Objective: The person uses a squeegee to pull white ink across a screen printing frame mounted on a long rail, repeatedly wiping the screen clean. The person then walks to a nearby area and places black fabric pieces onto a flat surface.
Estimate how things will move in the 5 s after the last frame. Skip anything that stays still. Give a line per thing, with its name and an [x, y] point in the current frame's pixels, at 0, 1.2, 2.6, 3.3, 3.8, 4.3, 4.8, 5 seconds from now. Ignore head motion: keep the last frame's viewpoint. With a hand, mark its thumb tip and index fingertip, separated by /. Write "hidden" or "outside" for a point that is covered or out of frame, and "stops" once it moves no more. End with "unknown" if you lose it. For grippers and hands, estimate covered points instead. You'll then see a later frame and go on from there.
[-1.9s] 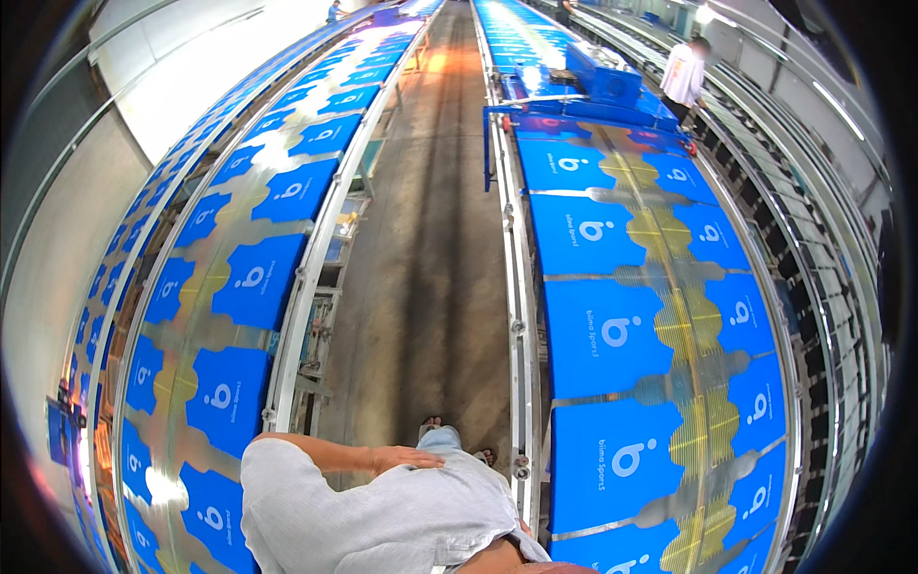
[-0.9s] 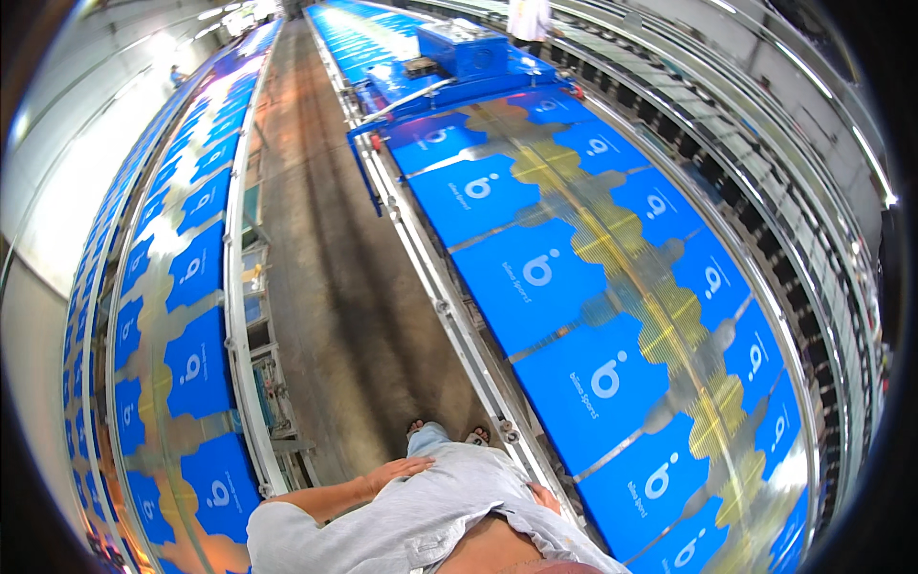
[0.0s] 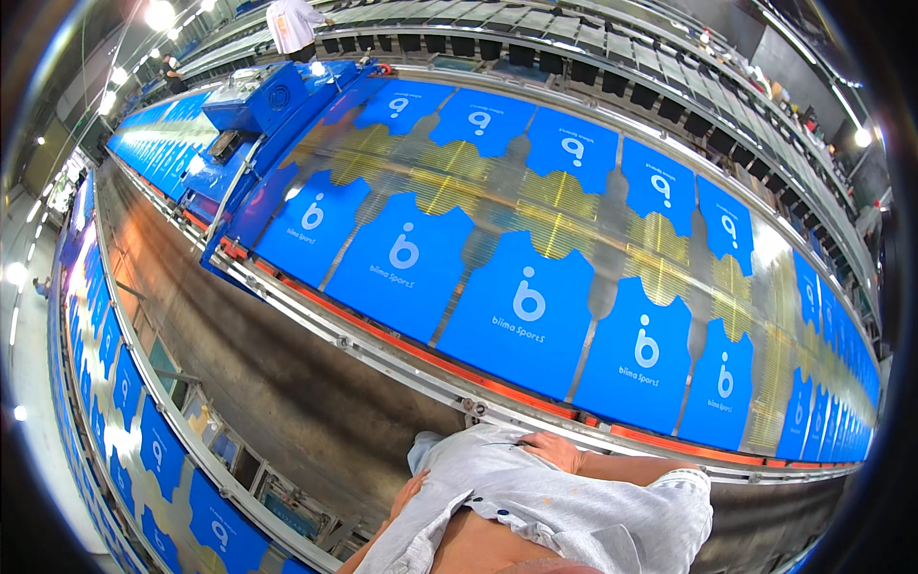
right hand: [534, 469]/[519, 446] [517, 527]/[517, 512] outside outside/[729, 571] [746, 565]/[753, 561] [778, 551]/[782, 546] unknown

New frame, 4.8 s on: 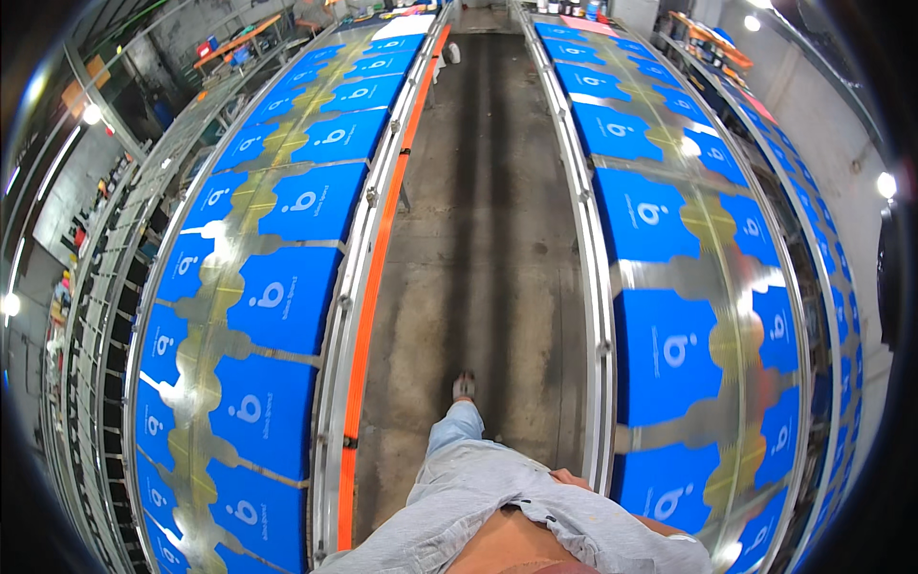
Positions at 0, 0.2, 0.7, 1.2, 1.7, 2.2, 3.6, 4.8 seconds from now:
left hand: [403, 501]/[399, 505] [413, 446]/[409, 453] [486, 139]/[483, 141] [459, 231]/[457, 238] [463, 74]/[459, 77] [450, 88]/[449, 90] [459, 33]/[458, 33] [459, 24]/[461, 25]
right hand: [552, 491]/[543, 476] [558, 433]/[551, 415] [574, 255]/[564, 237] [546, 90]/[542, 81] [498, 67]/[499, 69] [488, 34]/[487, 34] [486, 5]/[488, 7] outside

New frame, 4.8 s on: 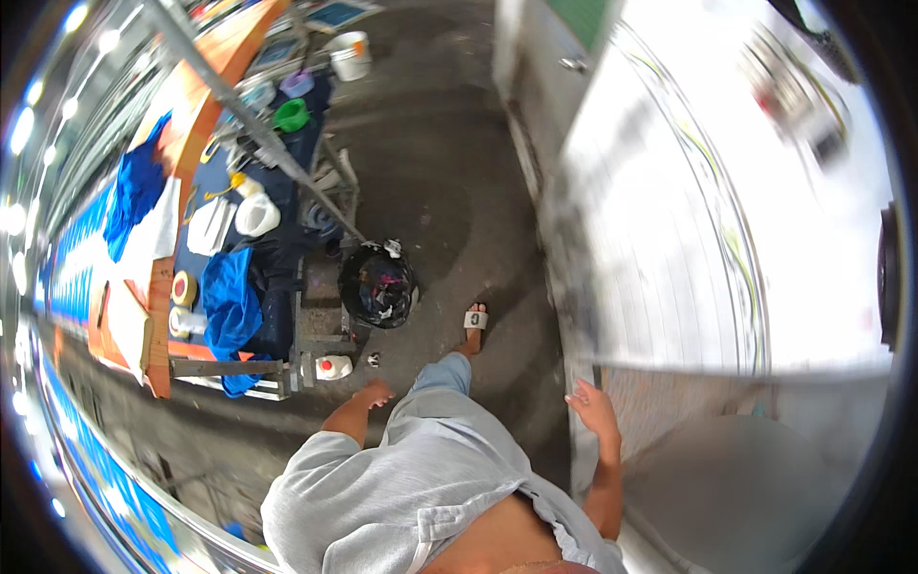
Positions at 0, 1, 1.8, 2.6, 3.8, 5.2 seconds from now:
left hand: [393, 396]/[390, 401] [416, 216]/[417, 221] [401, 67]/[400, 69] [417, 35]/[419, 37] outside/[368, 0] [284, 21]/[286, 23]
right hand: [568, 398]/[579, 381] [483, 106]/[483, 103] [511, 70]/[511, 75] outside outside [290, 5]/[291, 6]

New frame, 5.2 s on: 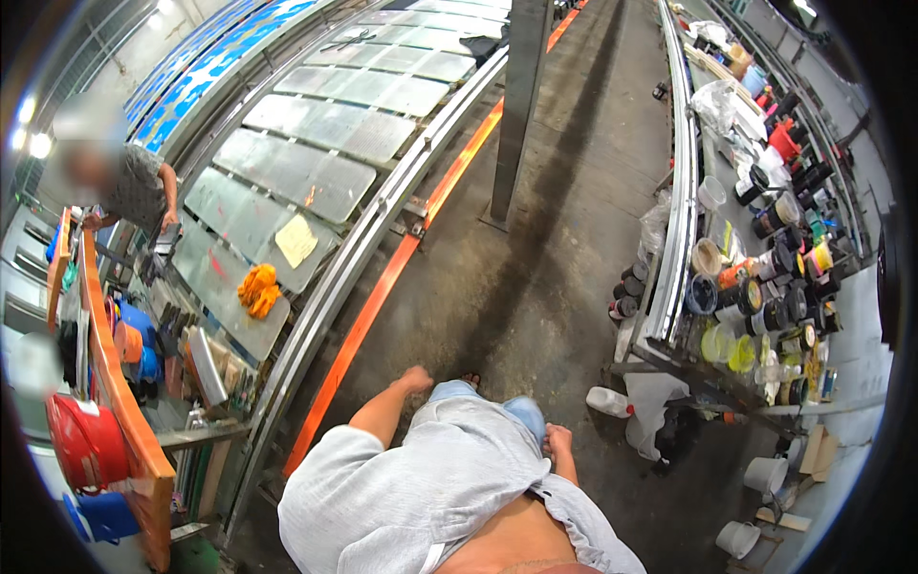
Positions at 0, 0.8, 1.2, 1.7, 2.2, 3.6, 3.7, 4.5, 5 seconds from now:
black fabric piece: [482, 47] [482, 47] [482, 47] [482, 47] [482, 47] [488, 65] [489, 66] [511, 45] [477, 48]
left hand: [431, 385]/[427, 386] [497, 292]/[494, 293] [568, 164]/[563, 170] [574, 101]/[573, 105] [561, 65]/[561, 69] [492, 81]/[486, 93] [494, 86]/[491, 94] [506, 62]/[502, 66] [472, 64]/[476, 72]
right hand: [550, 426]/[549, 426] [646, 191]/[640, 195] [635, 178]/[632, 183] outside outside [489, 57]/[492, 59] [490, 60]/[493, 61] [517, 41]/[518, 41] [503, 47]/[502, 49]

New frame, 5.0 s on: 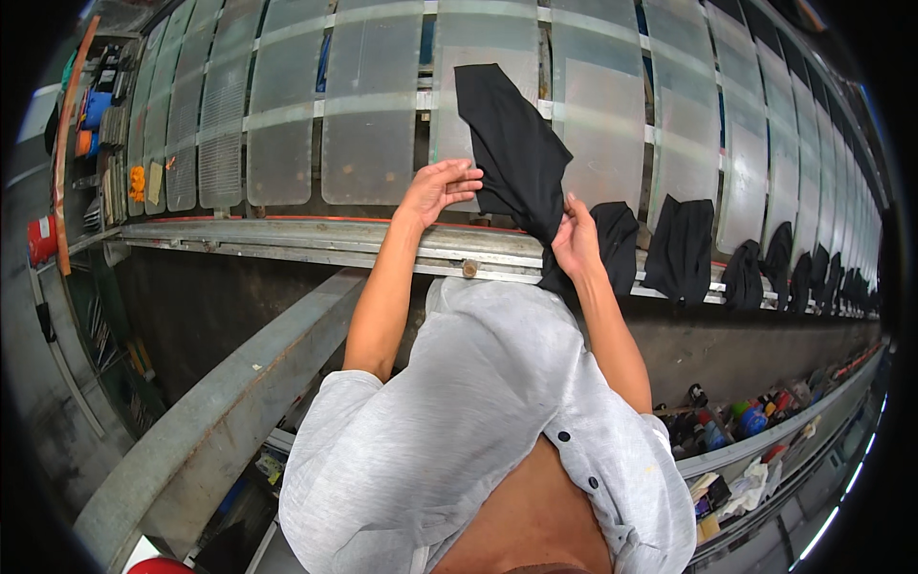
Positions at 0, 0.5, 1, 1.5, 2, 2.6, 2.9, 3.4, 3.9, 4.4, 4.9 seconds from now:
black fabric piece: [515, 146] [501, 161] [486, 188] [480, 190] [483, 212] [509, 151] [508, 146] [502, 158] [501, 165] stops
left hand: [460, 157]/[468, 163] [484, 145]/[470, 153] [446, 186]/[447, 188] [437, 190]/[430, 189] [436, 212]/[439, 208] [446, 126]/[447, 124] [457, 136]/[454, 139] [449, 167]/[447, 168] [447, 179]/[445, 181] stops
right hand: [570, 197]/[564, 195] [543, 208]/[538, 201] [523, 202]/[510, 209] [534, 197]/[522, 205] [532, 220]/[527, 215] [588, 153]/[579, 144] [568, 149]/[565, 148] [565, 173]/[561, 178] [562, 184]/[558, 189] stops

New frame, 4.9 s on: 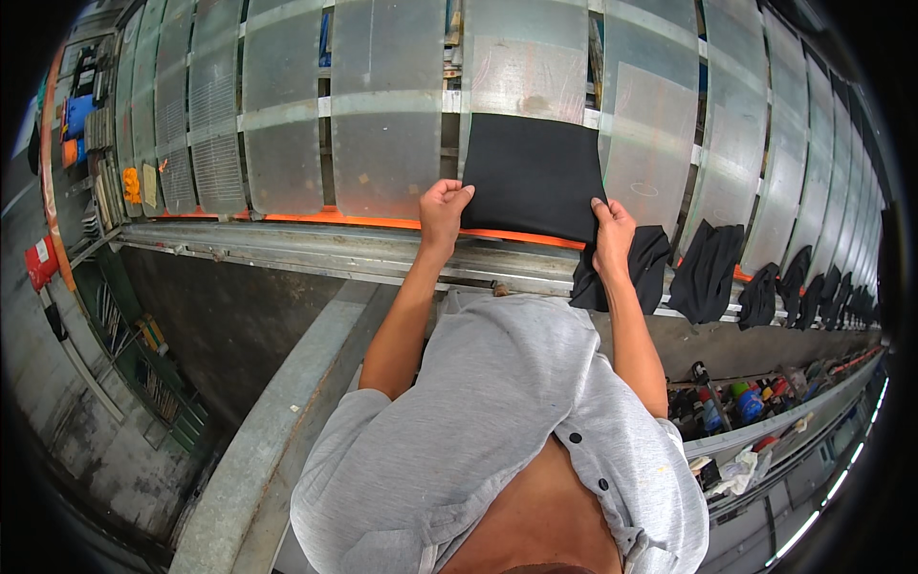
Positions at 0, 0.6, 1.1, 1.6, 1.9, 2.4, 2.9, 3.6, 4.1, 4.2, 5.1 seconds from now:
black fabric piece: [532, 177] [532, 179] [533, 176] [536, 174] [533, 174] [536, 174] [536, 173] [531, 172] [520, 170] [520, 171] [512, 165]
left hand: [471, 187]/[467, 187] [472, 185]/[466, 188] [470, 177]/[463, 186] [512, 175]/[487, 142] [549, 226]/[530, 167] [534, 170]/[496, 114] [564, 161]/[529, 108] [569, 188]/[561, 132] [567, 215]/[563, 159] [562, 206]/[552, 148] [573, 246]/[564, 238]
right hand: [595, 199]/[590, 200] [594, 200]/[589, 198] [594, 198]/[589, 196] [592, 197]/[588, 198] [592, 199]/[588, 200] [594, 198]/[589, 198] [596, 197]/[591, 194] [593, 222]/[608, 208] [592, 221]/[587, 209] [609, 231]/[598, 219] [646, 269]/[649, 265]

